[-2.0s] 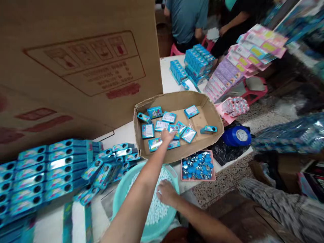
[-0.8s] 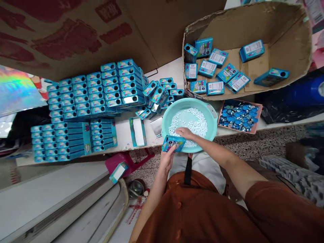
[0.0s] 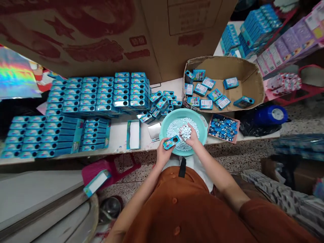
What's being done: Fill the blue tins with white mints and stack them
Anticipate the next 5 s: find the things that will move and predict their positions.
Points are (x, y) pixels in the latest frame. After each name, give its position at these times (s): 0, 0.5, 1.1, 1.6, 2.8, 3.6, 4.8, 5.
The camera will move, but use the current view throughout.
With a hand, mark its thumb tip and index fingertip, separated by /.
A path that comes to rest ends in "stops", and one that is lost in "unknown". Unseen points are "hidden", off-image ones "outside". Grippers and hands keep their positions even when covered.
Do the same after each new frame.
blue mint tin: (171, 142) (178, 140) (179, 136) (180, 136) (185, 137) (184, 134) stops
left hand: (175, 145)/(171, 139) (178, 143)/(179, 135) (178, 141)/(180, 132) (179, 141)/(182, 132) (186, 139)/(186, 131) (184, 136)/(185, 128) (187, 136)/(183, 129) (187, 137)/(184, 129)
right hand: (187, 123)/(185, 126) (196, 120)/(193, 125) unknown

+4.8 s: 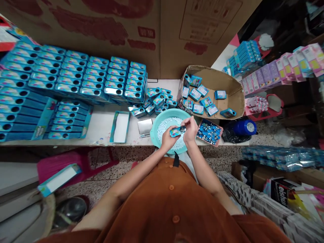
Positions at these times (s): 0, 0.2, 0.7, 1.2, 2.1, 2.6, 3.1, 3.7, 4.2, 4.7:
blue mint tin: (177, 132) (177, 134) (163, 137) (162, 138) (174, 139) (176, 140) (143, 125) (131, 109) stops
left hand: (180, 139)/(177, 131) (180, 139)/(178, 131) (168, 140)/(162, 133) (165, 141)/(162, 134) (175, 143)/(175, 135) (177, 145)/(177, 137) (149, 127)/(142, 123) (137, 115)/(119, 108) (192, 111)/(194, 105) (191, 113)/(194, 102)
right hand: (193, 120)/(186, 126) (194, 121)/(186, 126) (170, 140)/(171, 138) (179, 129)/(177, 134) (192, 123)/(187, 130) (199, 123)/(193, 131) (199, 128)/(196, 136) (196, 128)/(194, 134) (182, 133)/(181, 136) (178, 138)/(177, 139)

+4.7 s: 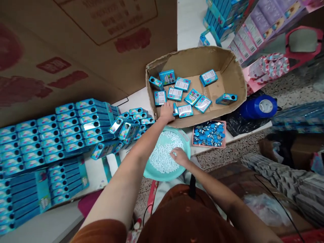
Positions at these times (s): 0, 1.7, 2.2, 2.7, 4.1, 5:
pair of blue mint tins: (180, 110) hidden (187, 107) (160, 162) (134, 179) (145, 170)

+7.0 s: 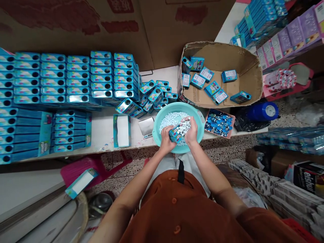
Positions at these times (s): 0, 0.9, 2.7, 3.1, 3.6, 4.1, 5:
pair of blue mint tins: (176, 134) (177, 132) (165, 132) (176, 134) (176, 132) (177, 130) (168, 129)
left hand: (176, 140)/(174, 128) (180, 138)/(174, 127) (169, 138)/(158, 128) (174, 140)/(171, 129) (175, 140)/(174, 126) (177, 137)/(173, 123) (174, 137)/(162, 127)

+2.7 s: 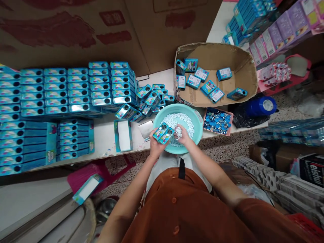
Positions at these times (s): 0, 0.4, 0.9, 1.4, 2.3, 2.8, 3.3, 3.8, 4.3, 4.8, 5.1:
pair of blue mint tins: (164, 134) (174, 135) (173, 133) (174, 131) (167, 131) (169, 138) (170, 142) (177, 140) (177, 138) stops
left hand: (168, 140)/(156, 130) (172, 141)/(168, 130) (173, 141)/(171, 127) (175, 138)/(170, 125) (173, 137)/(160, 129) (173, 144)/(162, 134) (175, 147)/(162, 138) (178, 148)/(170, 135) (180, 146)/(171, 134) (177, 145)/(172, 132) (176, 144)/(171, 132)

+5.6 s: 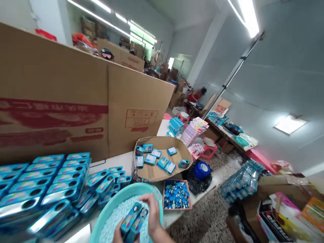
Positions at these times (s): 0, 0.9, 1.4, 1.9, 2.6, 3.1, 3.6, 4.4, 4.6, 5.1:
pair of blue mint tins: (124, 237) outside outside (123, 239) (127, 239) (129, 230) (131, 229) (131, 230) (130, 229) (123, 232)
right hand: (153, 195)/(141, 201) outside (132, 209)/(133, 217) (140, 191)/(137, 201) (148, 192)/(143, 205) (155, 204)/(151, 208) (157, 208)/(154, 212) (155, 207)/(151, 212) (150, 211)/(148, 210) outside/(133, 221)

